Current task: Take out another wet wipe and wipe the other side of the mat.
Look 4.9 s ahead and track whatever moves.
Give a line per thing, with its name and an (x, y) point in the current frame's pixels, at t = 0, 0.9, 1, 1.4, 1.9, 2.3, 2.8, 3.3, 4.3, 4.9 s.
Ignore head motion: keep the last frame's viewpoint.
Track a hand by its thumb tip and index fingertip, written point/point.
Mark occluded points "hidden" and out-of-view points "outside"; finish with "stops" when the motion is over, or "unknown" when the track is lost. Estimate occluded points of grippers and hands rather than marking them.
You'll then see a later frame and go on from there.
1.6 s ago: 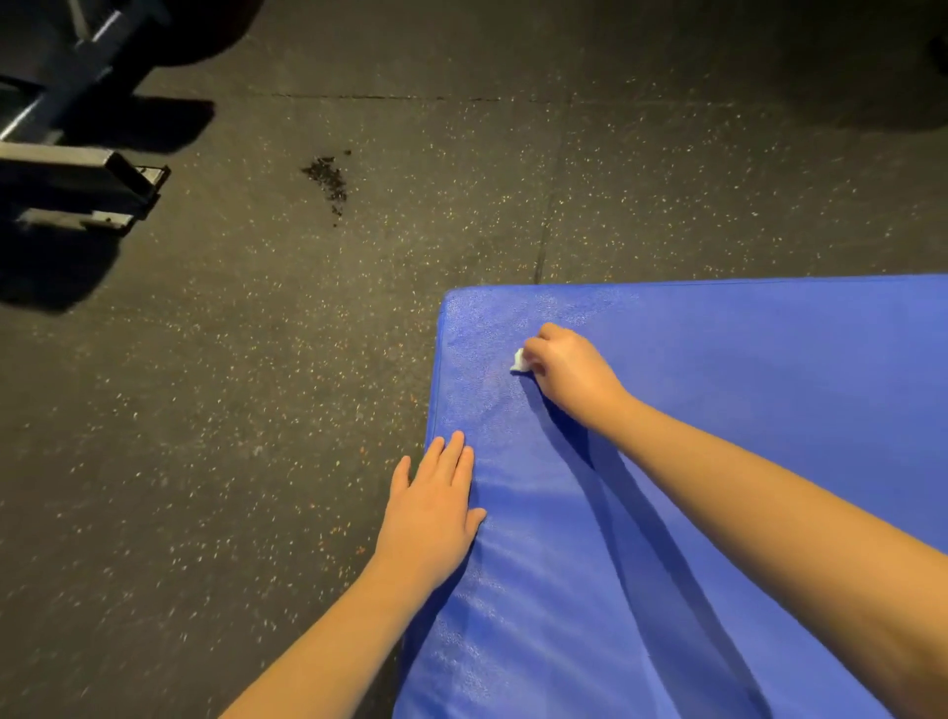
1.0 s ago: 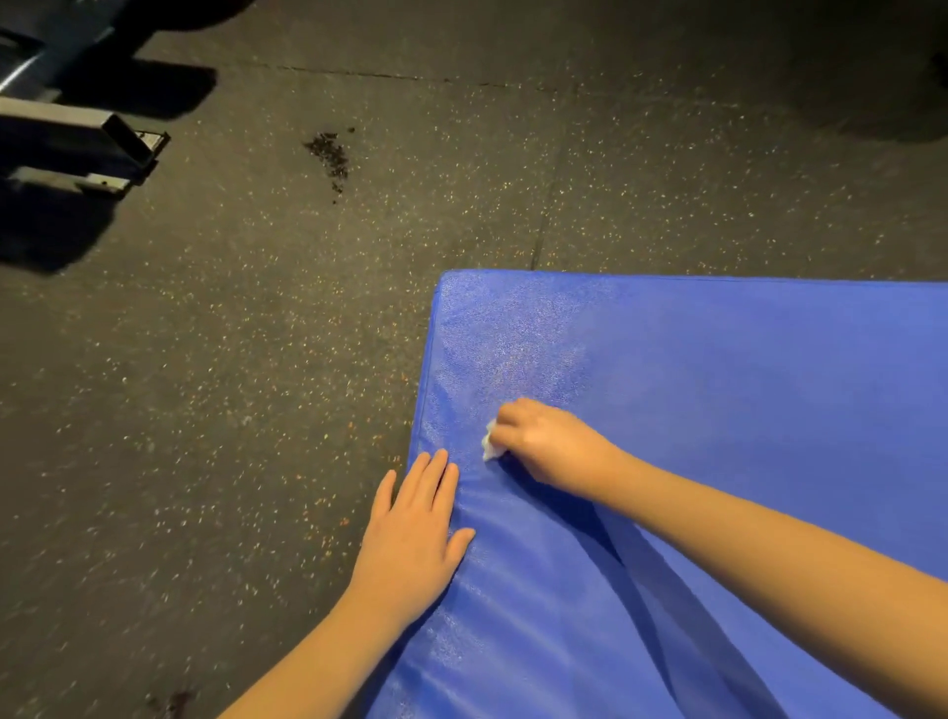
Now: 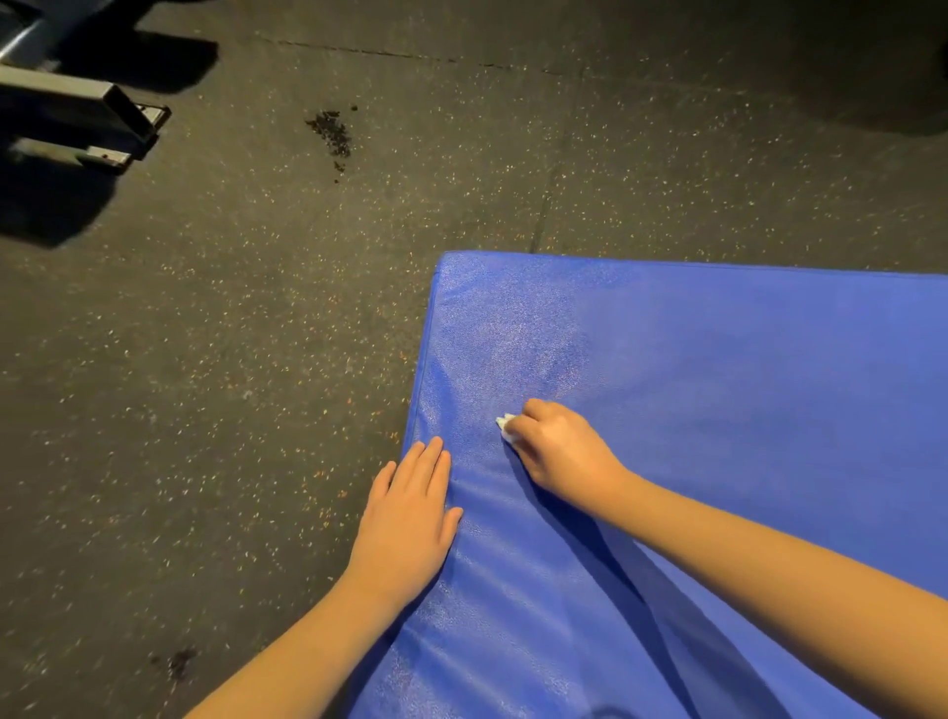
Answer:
crumpled white wet wipe: (507, 428) (491, 452) (493, 446) (494, 498) (467, 631) (497, 649) (516, 662) outside outside outside
left hand: (453, 507)/(434, 472) (439, 536)/(422, 505) (437, 548)/(424, 506) (428, 606)/(420, 560) (434, 661)/(421, 571) (441, 707)/(428, 591) (456, 695)/(435, 602) outside/(466, 620) outside/(488, 644) outside/(468, 666)
right hand: (511, 438)/(527, 445) (512, 473)/(509, 467) (511, 470)/(518, 469) (508, 505)/(515, 508) (479, 652)/(488, 657) (516, 653)/(516, 649) (531, 672)/(541, 673) outside outside outside

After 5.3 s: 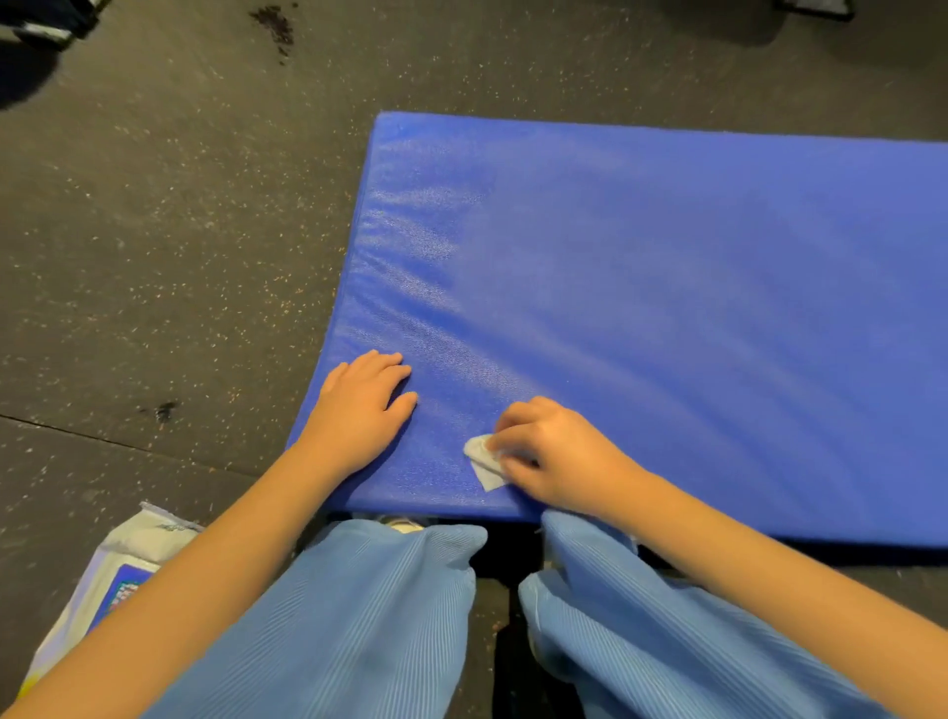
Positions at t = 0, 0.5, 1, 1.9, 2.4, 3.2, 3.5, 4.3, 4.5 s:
crumpled white wet wipe: (486, 461) (557, 497) (552, 392) (508, 385) (499, 369) (478, 339) (457, 333) (468, 308) (499, 263)
left hand: (417, 388)/(412, 363) (435, 402)/(429, 368) (434, 404)/(430, 367) (441, 387)/(432, 365) (439, 362)/(431, 332) (435, 379)/(425, 359) (437, 349)/(427, 326) (424, 349)/(418, 332) (426, 341)/(419, 330)
right hand: (500, 457)/(492, 466) (565, 500)/(553, 499) (556, 382)/(561, 393) (528, 384)/(522, 382) (513, 370)/(516, 368) (494, 344)/(493, 339) (470, 341)/(474, 337) (475, 312)/(486, 317) (502, 272)/(511, 274)

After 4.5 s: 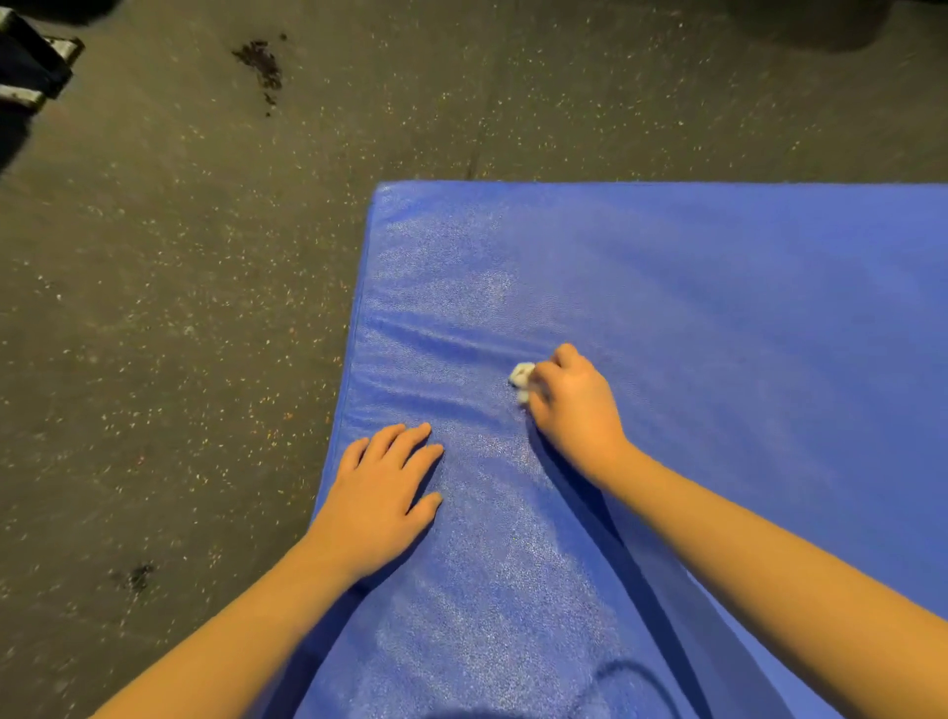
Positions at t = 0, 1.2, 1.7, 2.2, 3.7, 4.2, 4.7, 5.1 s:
crumpled white wet wipe: (523, 381) (503, 333) (541, 278) (542, 202) (582, 265) (573, 318) (587, 326) (597, 358)
left hand: (433, 501)/(427, 467) (467, 325)/(455, 291) (471, 310)/(457, 288) (467, 310)/(454, 286) (466, 309)/(451, 284) (466, 307)/(451, 282) (497, 359)/(470, 330) (497, 356)/(470, 324)
right hand: (527, 393)/(538, 396) (519, 360)/(526, 359) (552, 286)/(541, 287) (527, 229)/(543, 202) (592, 278)/(591, 289) (592, 327)/(580, 325) (606, 327)/(586, 335) (604, 353)/(601, 348)

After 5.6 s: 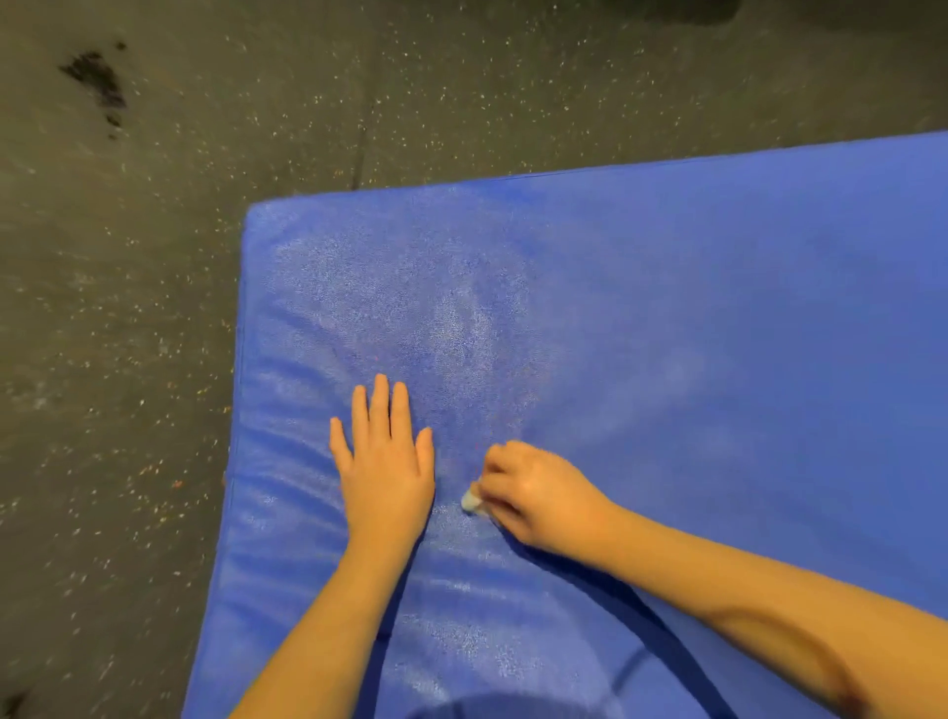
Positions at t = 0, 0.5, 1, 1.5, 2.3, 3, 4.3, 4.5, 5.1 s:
crumpled white wet wipe: (474, 501) (520, 531) (560, 548) (560, 715) outside outside outside (433, 599) (416, 553)
blue gym mat: (592, 448) (592, 448) (592, 448) (592, 448) (592, 448) (596, 447) (507, 495) stops
left hand: (421, 427)/(393, 393) (423, 430)/(395, 394) (453, 522)/(441, 450) outside/(455, 674) outside/(553, 699) outside/(359, 715) outside/(344, 599) outside/(345, 601) (346, 690)/(349, 612)
right hand: (474, 497)/(483, 505) (519, 524)/(535, 531) (563, 536)/(582, 557) (560, 705)/outside outside outside outside (458, 609)/(447, 621) (445, 556)/(425, 569)

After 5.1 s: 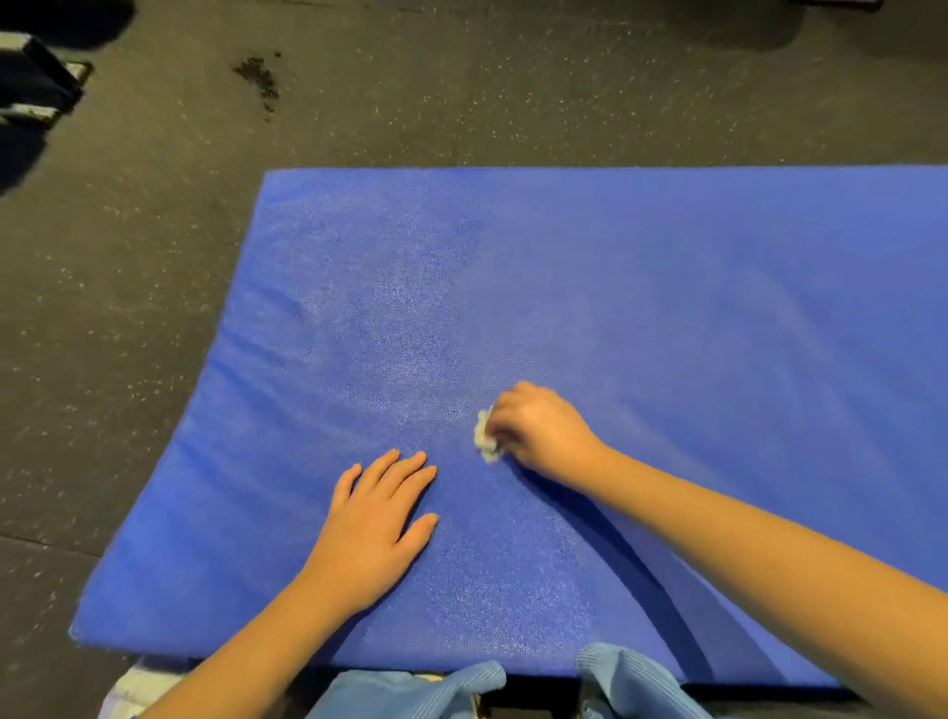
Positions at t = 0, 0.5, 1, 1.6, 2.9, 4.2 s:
crumpled white wet wipe: (487, 434) (482, 362) (483, 397) (483, 329) (523, 322) (474, 266)
left hand: (433, 513)/(431, 474) (419, 479)/(405, 457) (414, 465)/(399, 444) (433, 418)/(425, 375) (427, 319)/(415, 308) (437, 284)/(420, 270)
right hand: (510, 441)/(495, 446) (499, 368)/(499, 370) (498, 399)/(510, 412) (501, 328)/(505, 338) (530, 314)/(535, 314) (490, 272)/(494, 277)

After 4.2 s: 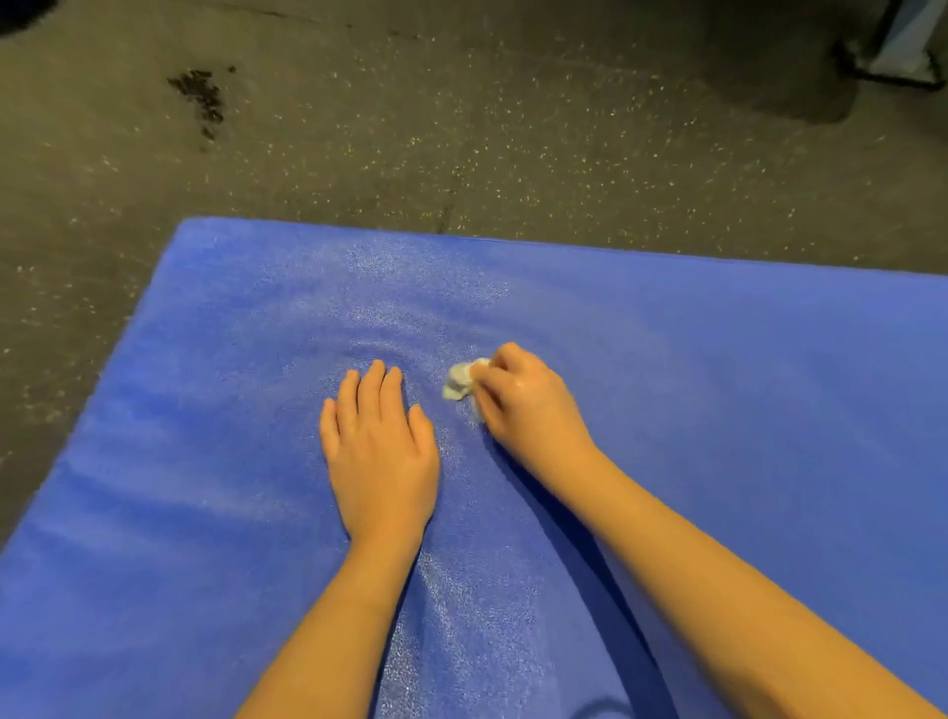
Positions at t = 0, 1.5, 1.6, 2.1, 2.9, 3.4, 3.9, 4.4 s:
crumpled white wet wipe: (464, 379) (539, 314) (593, 291) (599, 325) (569, 429) (568, 414) (609, 443) (557, 514)
left hand: (408, 409)/(386, 378) (408, 405)/(385, 377) (408, 405)/(384, 377) (407, 407)/(386, 377) (467, 490)/(437, 444) (468, 490)/(439, 446) (470, 487)/(442, 446) (462, 572)/(444, 514)
right hand: (485, 389)/(491, 397) (555, 327)/(555, 342) (619, 299)/(608, 308) (612, 336)/(593, 337) (597, 427)/(576, 433) (585, 405)/(582, 408) (627, 458)/(619, 465) (570, 520)/(573, 539)

